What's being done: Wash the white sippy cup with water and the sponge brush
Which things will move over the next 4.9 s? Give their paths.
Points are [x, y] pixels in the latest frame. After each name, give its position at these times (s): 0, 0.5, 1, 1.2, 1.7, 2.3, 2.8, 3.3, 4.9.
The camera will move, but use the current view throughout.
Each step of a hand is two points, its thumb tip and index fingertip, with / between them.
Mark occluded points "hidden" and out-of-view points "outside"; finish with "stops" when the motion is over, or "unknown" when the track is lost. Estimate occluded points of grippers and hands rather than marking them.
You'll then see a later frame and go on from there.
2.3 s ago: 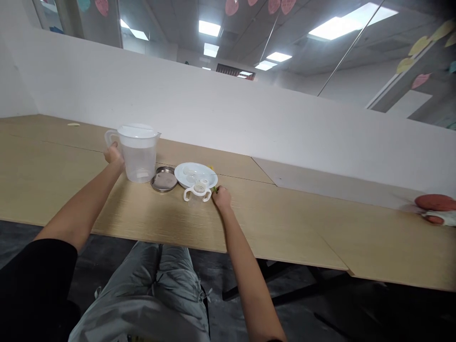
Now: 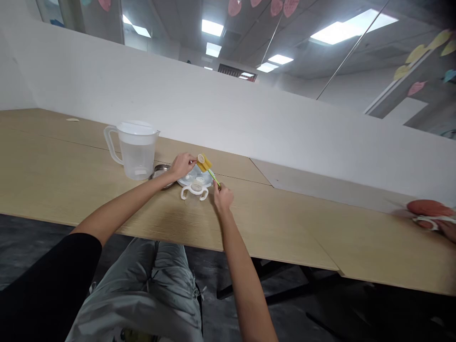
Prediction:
small translucent spout: [200, 159] [191, 151] [168, 168] hidden hidden hidden hidden hidden hidden
clear plastic cap: hidden hidden hidden hidden [192, 173] [187, 156] [195, 167] [181, 149] hidden
left hand: [195, 161]/[198, 161] [187, 154]/[186, 153] [169, 171]/[171, 170] [176, 161]/[178, 161] [195, 178]/[191, 173] [184, 151]/[187, 154] [201, 176]/[205, 166] [183, 148]/[181, 145] [195, 182]/[202, 180]

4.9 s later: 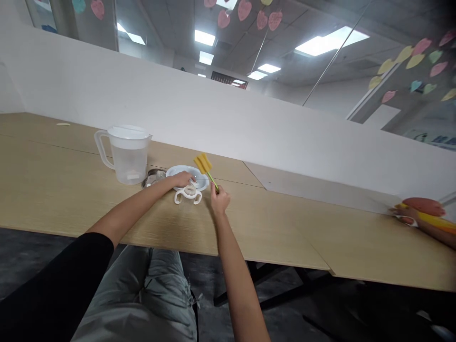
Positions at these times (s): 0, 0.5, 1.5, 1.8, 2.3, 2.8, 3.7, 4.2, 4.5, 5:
white screw ring: hidden hidden hidden hidden hidden hidden [196, 164] [176, 162] [160, 179] [160, 181]
clear valve with straw: hidden [185, 157] [162, 173] hidden hidden hidden hidden hidden hidden hidden
left hand: [190, 186]/[196, 184] [188, 166]/[191, 154] [162, 181]/[161, 177] [160, 184]/[162, 181] [185, 182]/[182, 180] unknown

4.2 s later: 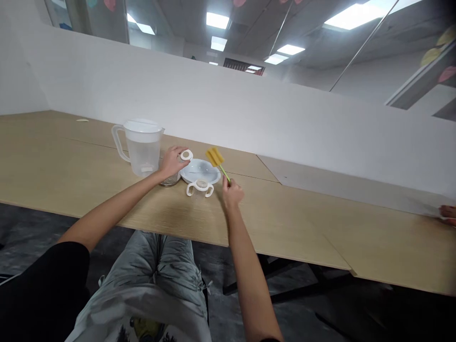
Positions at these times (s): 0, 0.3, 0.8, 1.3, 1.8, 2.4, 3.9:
yellow sponge brush with green handle: [218, 162] [219, 163] [220, 162] [221, 160] [211, 172] [207, 171] [224, 185]
sippy cup with white handles: [200, 188] [200, 188] [200, 188] [200, 188] [190, 164] [197, 168] [191, 187]
white screw ring: [187, 155] [172, 172] [171, 174] [168, 180] stops
left hand: [187, 162]/[188, 151] [172, 177]/[175, 166] [176, 176]/[177, 162] [206, 197]/[203, 183] [194, 170]/[198, 157] [196, 170]/[205, 163] [198, 193]/[194, 179]
right hand: [224, 178]/[226, 187] [226, 177]/[227, 187] [227, 177]/[227, 186] [226, 176]/[227, 185] [226, 184]/[233, 194] [218, 181]/[227, 188] [226, 187]/[229, 191]

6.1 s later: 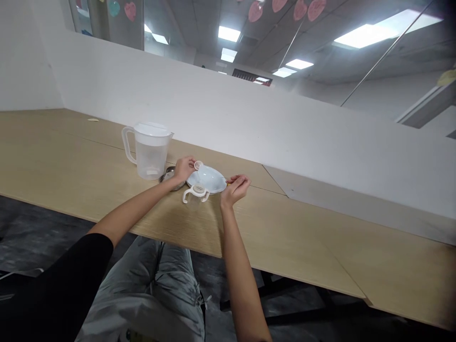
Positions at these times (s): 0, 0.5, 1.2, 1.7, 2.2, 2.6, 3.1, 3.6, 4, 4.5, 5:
clear valve with straw: [198, 166] [191, 177] [194, 181] stops
thin wire straw brush: [222, 181] [213, 184] [202, 188] [200, 187] [199, 184] [201, 182] [202, 185] [202, 182] [202, 180] stops
left hand: [198, 168]/[197, 164] [194, 179]/[196, 177] [195, 181]/[197, 179] [196, 181]/[197, 180] stops
right hand: [245, 177]/[238, 177] [235, 183]/[224, 184] [215, 197]/[208, 199] [208, 189]/[203, 192] [203, 183]/[198, 187] [203, 186]/[198, 180] [204, 190]/[200, 185] [205, 185]/[202, 182] [206, 181]/[204, 182] [200, 180]/[199, 184] [200, 180]/[198, 176]

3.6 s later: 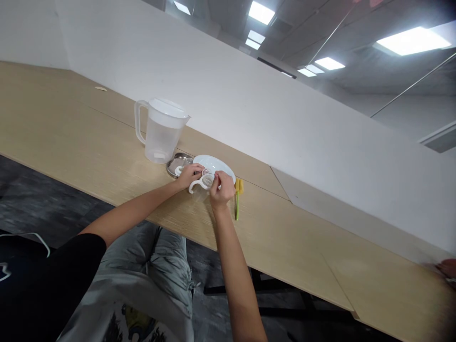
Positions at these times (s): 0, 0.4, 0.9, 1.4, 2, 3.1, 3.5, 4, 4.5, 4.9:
right hand: [216, 177]/[213, 173] [218, 173]/[214, 174] [210, 171]/[208, 175] [211, 171]/[208, 167] [211, 175]/[206, 170] [211, 171]/[208, 173] [210, 171]/[210, 173] [213, 173]/[212, 175] [218, 174]/[218, 175] [223, 174]/[223, 175]

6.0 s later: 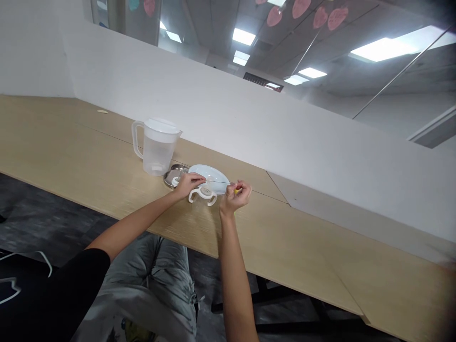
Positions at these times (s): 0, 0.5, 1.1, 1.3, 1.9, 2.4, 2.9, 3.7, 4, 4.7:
clear valve with straw: [207, 181] [206, 180] [207, 183] [206, 184] [202, 177] [207, 178] [201, 156] [212, 175] [211, 186] [185, 169]
thin wire straw brush: [222, 182] [224, 183] [232, 186] [242, 189] [238, 187] [229, 182] [225, 184] stops
left hand: [206, 181]/[206, 181] [207, 182]/[207, 181] [206, 184]/[207, 183] [206, 184]/[207, 184] [199, 179]/[201, 179] [205, 178]/[206, 179] [204, 162]/[201, 161] [212, 177]/[211, 175] [210, 187]/[210, 188] [184, 170]/[188, 170]
right hand: [236, 184]/[235, 187] [244, 185]/[243, 187] [256, 187]/[255, 190] [267, 190]/[265, 195] [266, 194]/[265, 196] [244, 185]/[243, 186] [234, 186]/[232, 187] [232, 186]/[230, 188] stops

